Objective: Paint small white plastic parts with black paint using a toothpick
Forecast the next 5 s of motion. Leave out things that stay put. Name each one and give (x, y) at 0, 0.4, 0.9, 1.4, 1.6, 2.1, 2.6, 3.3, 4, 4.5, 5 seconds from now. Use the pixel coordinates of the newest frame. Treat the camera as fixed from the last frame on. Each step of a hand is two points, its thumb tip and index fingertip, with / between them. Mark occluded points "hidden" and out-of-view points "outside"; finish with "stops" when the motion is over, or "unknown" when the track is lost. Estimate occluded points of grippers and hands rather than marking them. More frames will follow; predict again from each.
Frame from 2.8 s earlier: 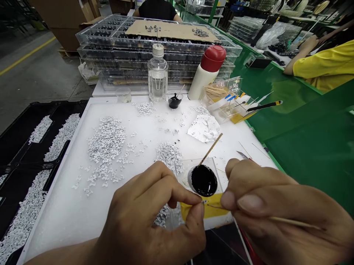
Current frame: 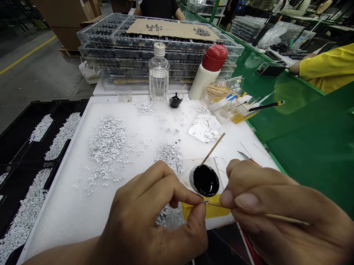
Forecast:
thin wooden toothpick applicator: (259, 214) (253, 209) (256, 211) (254, 211) (255, 210) (269, 213) (261, 193) (242, 186) (254, 217) stops
small white plastic part: (206, 202) (205, 203) (204, 201) (205, 202) (205, 202) (204, 202) (201, 209) (201, 205) stops
left hand: (180, 191)/(193, 208) (179, 193)/(189, 209) (180, 189)/(189, 205) (179, 190)/(189, 206) (179, 191)/(190, 208) (178, 189)/(189, 206) (173, 195)/(189, 214) (176, 193)/(188, 211) stops
right hand: (217, 213)/(227, 205) (208, 215)/(219, 204) (215, 207)/(221, 199) (219, 215)/(225, 209) (222, 214)/(227, 209) (220, 216)/(233, 202) (219, 188)/(237, 179) (210, 192)/(222, 181) (214, 218)/(226, 199) (215, 220)/(226, 207) (220, 218)/(236, 209)

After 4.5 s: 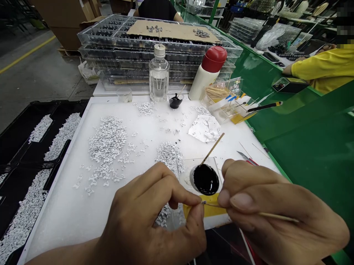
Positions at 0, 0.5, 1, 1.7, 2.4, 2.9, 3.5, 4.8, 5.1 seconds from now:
thin wooden toothpick applicator: (254, 213) (257, 212) (254, 212) (254, 213) (263, 214) (257, 213) (266, 205) (255, 213) (257, 214)
right hand: (217, 218)/(228, 202) (222, 216)/(238, 205) (222, 211)/(228, 201) (219, 212)/(225, 202) (216, 213)/(231, 195) (217, 211)/(226, 196) (223, 205)/(245, 194) (205, 230)/(225, 197) (203, 241)/(227, 204)

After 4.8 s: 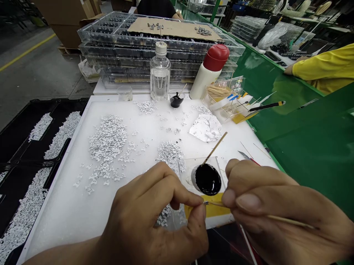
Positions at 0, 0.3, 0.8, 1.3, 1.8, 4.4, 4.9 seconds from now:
thin wooden toothpick applicator: (262, 215) (263, 216) (265, 216) (264, 216) (272, 217) hidden hidden
small white plastic part: (206, 203) (206, 203) (207, 204) (207, 204) (203, 203) (207, 212) (206, 211)
left hand: (181, 192)/(190, 212) (181, 191)/(191, 208) (179, 192)/(189, 211) (180, 190)/(191, 209) (179, 191)/(190, 209) (186, 209)/(189, 232) (185, 206)/(188, 226)
right hand: (209, 231)/(231, 198) (206, 243)/(232, 205) (206, 260)/(227, 209) (205, 234)/(226, 199) (224, 214)/(225, 207) unknown

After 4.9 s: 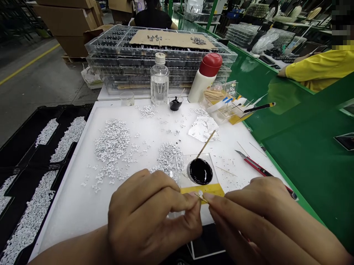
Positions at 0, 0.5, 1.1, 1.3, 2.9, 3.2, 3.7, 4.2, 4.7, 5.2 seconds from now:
thin wooden toothpick applicator: hidden (291, 197) (255, 204) (252, 201) (247, 201) (245, 200) (248, 205) (251, 211) (254, 216) (250, 215)
left hand: (184, 191)/(186, 205) (185, 187)/(187, 199) (182, 185)/(192, 193) (182, 185)/(191, 193) (181, 185)/(191, 194) (183, 185)/(190, 194) (183, 186)/(189, 194) (188, 191)/(192, 199) (188, 190)/(193, 194) (186, 190)/(194, 196)

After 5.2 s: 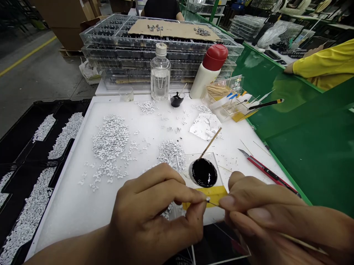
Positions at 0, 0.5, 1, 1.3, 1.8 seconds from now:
right hand: outside/(250, 238) (216, 215)/(234, 223) (215, 222)/(243, 220) (216, 221)/(248, 221) (214, 220)/(244, 222)

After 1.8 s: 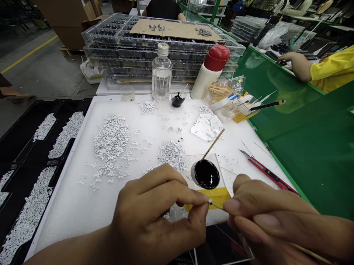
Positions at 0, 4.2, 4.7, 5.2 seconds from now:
thin wooden toothpick applicator: (273, 237) hidden (230, 214) (290, 195)
small white plastic part: (210, 201) (207, 206) (206, 207) (207, 203)
left hand: (190, 193)/(201, 202) (192, 203)/(196, 218) (185, 198)/(191, 214) (185, 194)/(193, 208)

